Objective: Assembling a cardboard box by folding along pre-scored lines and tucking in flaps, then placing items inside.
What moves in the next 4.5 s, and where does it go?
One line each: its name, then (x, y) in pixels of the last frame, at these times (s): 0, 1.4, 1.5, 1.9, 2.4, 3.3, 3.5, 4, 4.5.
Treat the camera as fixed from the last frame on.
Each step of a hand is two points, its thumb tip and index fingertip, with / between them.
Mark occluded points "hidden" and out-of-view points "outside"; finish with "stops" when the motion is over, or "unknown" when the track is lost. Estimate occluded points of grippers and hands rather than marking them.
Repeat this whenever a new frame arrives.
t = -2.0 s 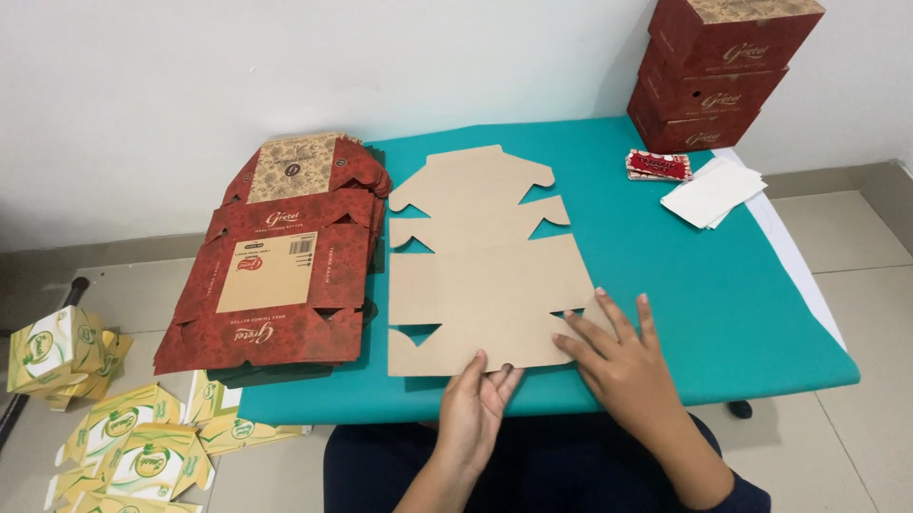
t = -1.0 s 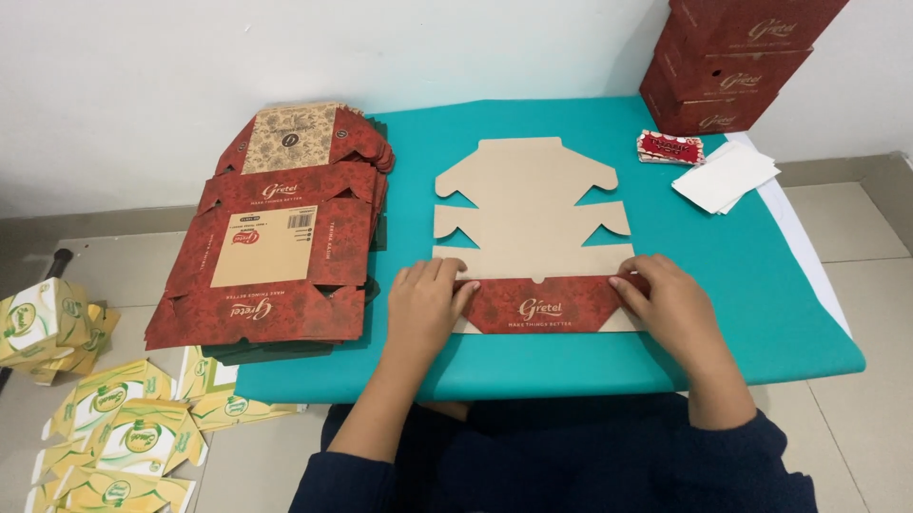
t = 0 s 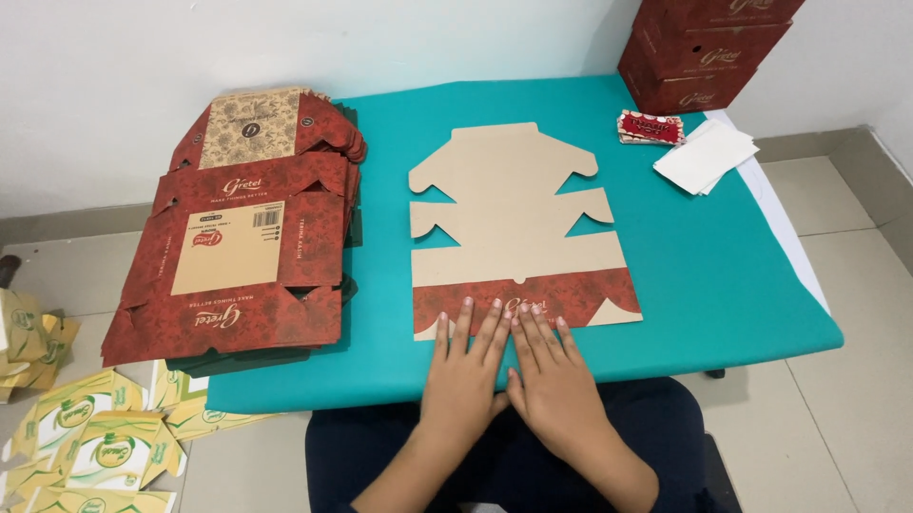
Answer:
red and tan cardboard box blank: (514, 239) (514, 237) (513, 237) (513, 238) (514, 239) (512, 263) stops
left hand: (516, 381)/(511, 311) (530, 398)/(514, 317) (530, 397)/(515, 317) (546, 405)/(505, 324) (507, 341)/(507, 310) (509, 324)/(494, 284) (508, 326)/(495, 285) (519, 405)/(466, 322) (517, 404)/(484, 323)
right hand: (510, 371)/(511, 318) (568, 340)/(570, 317) (564, 339)/(569, 316) (573, 344)/(571, 318) (577, 318)/(567, 303) (537, 257)/(538, 235) (509, 340)/(497, 298) (549, 348)/(566, 303) (495, 365)/(488, 321)

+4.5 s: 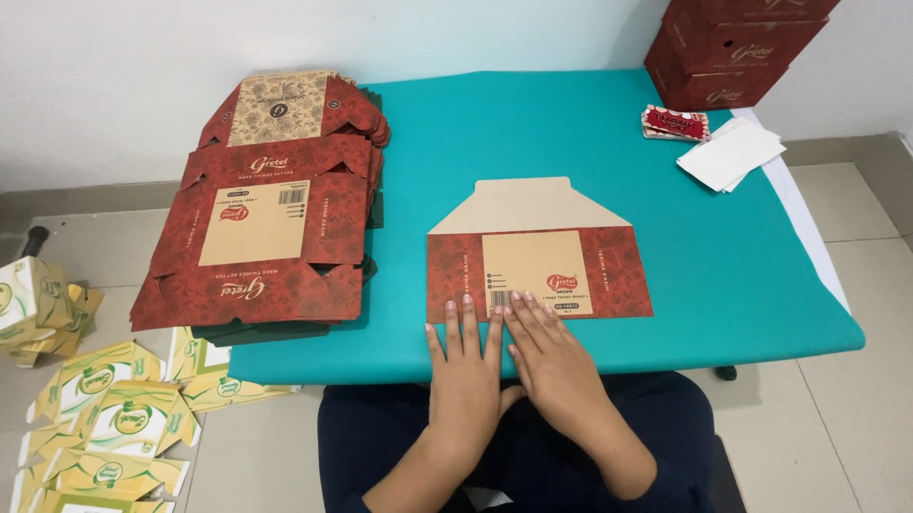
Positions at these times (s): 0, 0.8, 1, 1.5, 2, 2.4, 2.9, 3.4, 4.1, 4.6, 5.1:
red and tan cardboard box blank: (534, 254) (532, 254) (535, 258) (546, 260) (558, 268) (539, 260) (535, 266) (538, 268) (537, 267) (534, 260) (726, 119)
left hand: (527, 391)/(500, 309) (467, 295)/(409, 248) (475, 299)/(425, 251) (475, 324)/(454, 276) (456, 284)/(444, 247) (440, 309)/(416, 264) (555, 404)/(532, 320) (527, 402)/(511, 328) (519, 389)/(501, 329) (519, 408)/(498, 332) (518, 404)/(505, 341)
right hand: (509, 349)/(504, 307) (593, 337)/(640, 264) (599, 325)/(646, 268) (632, 329)/(669, 273) (683, 322)/(687, 287) (631, 281)/(641, 238) (558, 353)/(547, 312) (576, 357)/(569, 317) (644, 264)/(653, 256) (618, 226)/(637, 213) (819, 206)/(816, 186)

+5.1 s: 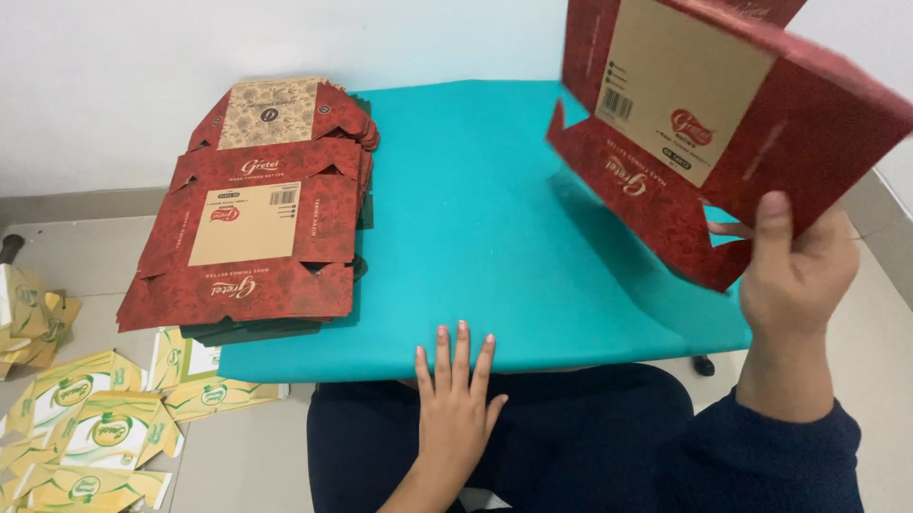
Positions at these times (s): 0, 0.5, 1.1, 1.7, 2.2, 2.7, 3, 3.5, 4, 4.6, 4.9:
red and tan cardboard box blank: (692, 121) (547, 235) (551, 241) (553, 235) (542, 232) (553, 241) (540, 237) (543, 235) (537, 223) (545, 227) (545, 225)
left hand: (506, 398)/(492, 335) (470, 375)/(450, 341) (431, 320)/(442, 293) (436, 282)/(393, 238) (472, 315)/(446, 280) (470, 315)/(445, 278) (481, 319)/(443, 283) (496, 335)/(462, 284) (511, 344)/(454, 281) (512, 342)/(464, 275) (513, 345)/(470, 277)
right hand: (775, 198)/(773, 181) (547, 315)/(516, 289) (523, 342)/(523, 298) (466, 311)/(453, 287) (465, 322)/(447, 293) (449, 315)/(448, 284) (453, 317)/(446, 287) (479, 340)/(463, 291) (543, 283)/(535, 267) (523, 234)/(523, 235) (513, 290)/(507, 263)

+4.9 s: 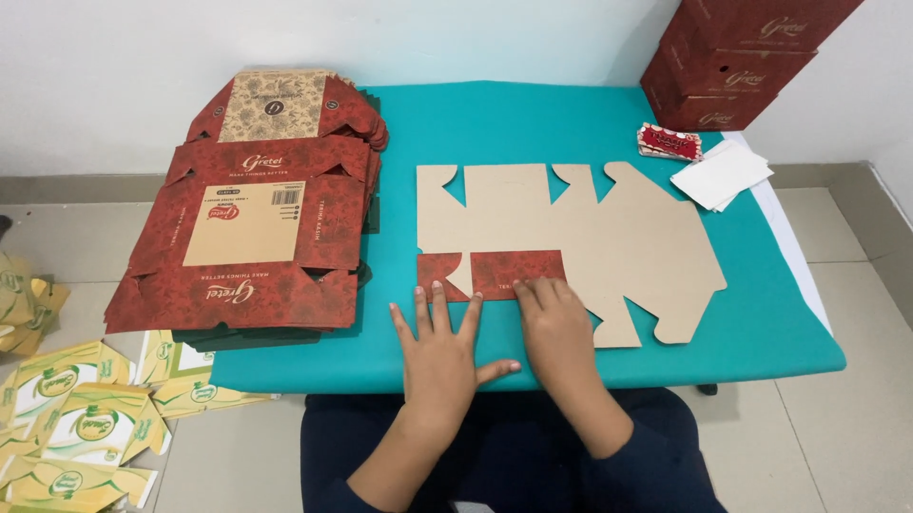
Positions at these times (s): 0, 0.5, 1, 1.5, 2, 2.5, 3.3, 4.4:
left hand: (520, 366)/(478, 292) (520, 386)/(477, 299) (517, 385)/(475, 301) (585, 383)/(559, 301) (605, 376)/(565, 300) (609, 366)/(567, 297) (609, 387)/(579, 295) (616, 372)/(576, 296)
right hand: (522, 308)/(518, 279) (529, 310)/(515, 303) (567, 314)/(545, 305) (573, 322)/(557, 316) (608, 363)/(614, 311) (614, 271)/(634, 238) (617, 318)/(595, 301) (692, 313)/(679, 292)

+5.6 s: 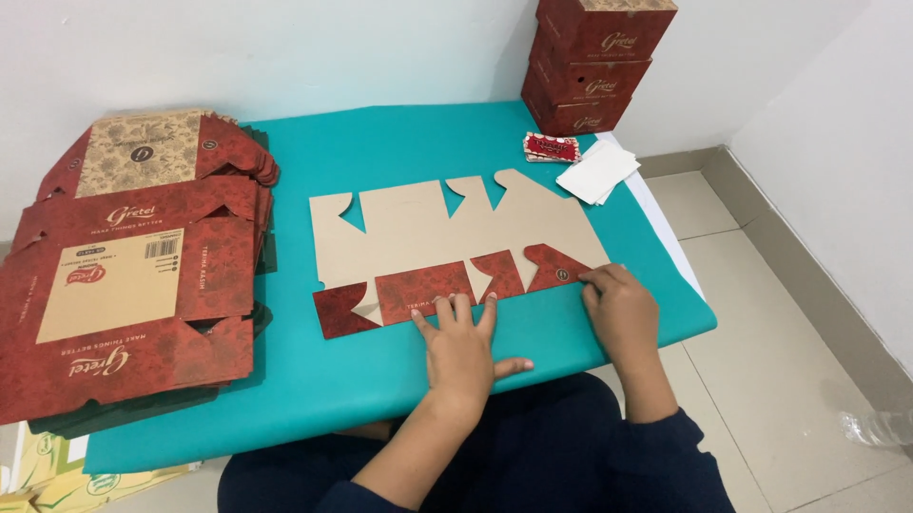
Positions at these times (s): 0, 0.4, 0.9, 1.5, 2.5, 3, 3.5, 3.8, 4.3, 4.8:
red and tan cardboard box blank: (452, 249) (454, 245) (444, 243) (427, 237) (423, 245) (425, 243) (429, 243) (412, 253) (422, 288) (464, 285)
left hand: (532, 367)/(489, 301) (523, 351)/(488, 299) (466, 340)/(440, 292) (413, 379)/(403, 354) (415, 404)/(386, 358) (430, 404)/(418, 352) (471, 433)/(448, 364) (479, 419)/(465, 355) (404, 445)/(394, 423) (404, 413)/(366, 372)
right hand: (589, 285)/(581, 281) (626, 271)/(606, 248) (584, 306)/(576, 303) (415, 370)/(412, 360) (445, 386)/(433, 352) (445, 383)/(445, 349) (468, 380)/(458, 350) (476, 379)/(461, 359) (483, 381)/(465, 364) (463, 400)/(451, 376)

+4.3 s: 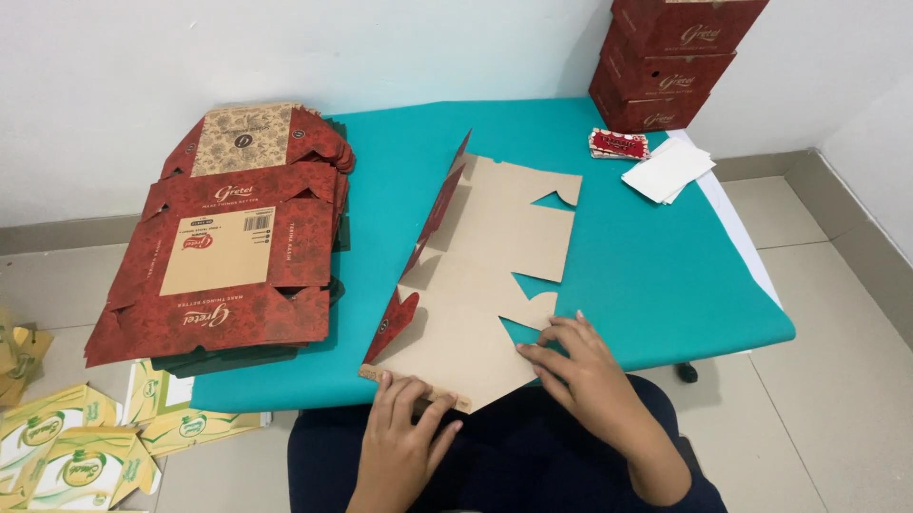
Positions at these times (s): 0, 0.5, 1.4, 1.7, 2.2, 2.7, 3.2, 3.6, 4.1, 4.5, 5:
red and tan cardboard box blank: (482, 274) (523, 274) (535, 266) (536, 264) (534, 267) (533, 267) (534, 260) stops
left hand: (457, 420)/(450, 398) (459, 390)/(426, 349) (406, 333)/(400, 297) (414, 333)/(408, 295) (420, 336)/(406, 294) (419, 336)/(407, 296) (429, 335)/(410, 300) (488, 337)/(467, 294) (482, 334)/(474, 297) (487, 333)/(480, 294) (479, 325)/(480, 298)
right hand: (536, 368)/(520, 350) (515, 386)/(505, 361) (440, 284)/(439, 244) (445, 282)/(440, 276) (445, 326)/(432, 302) (464, 328)/(449, 304) (476, 330)/(454, 310) (495, 347)/(475, 328) (518, 378)/(509, 357) (503, 305)/(501, 273) (511, 321)/(499, 301)

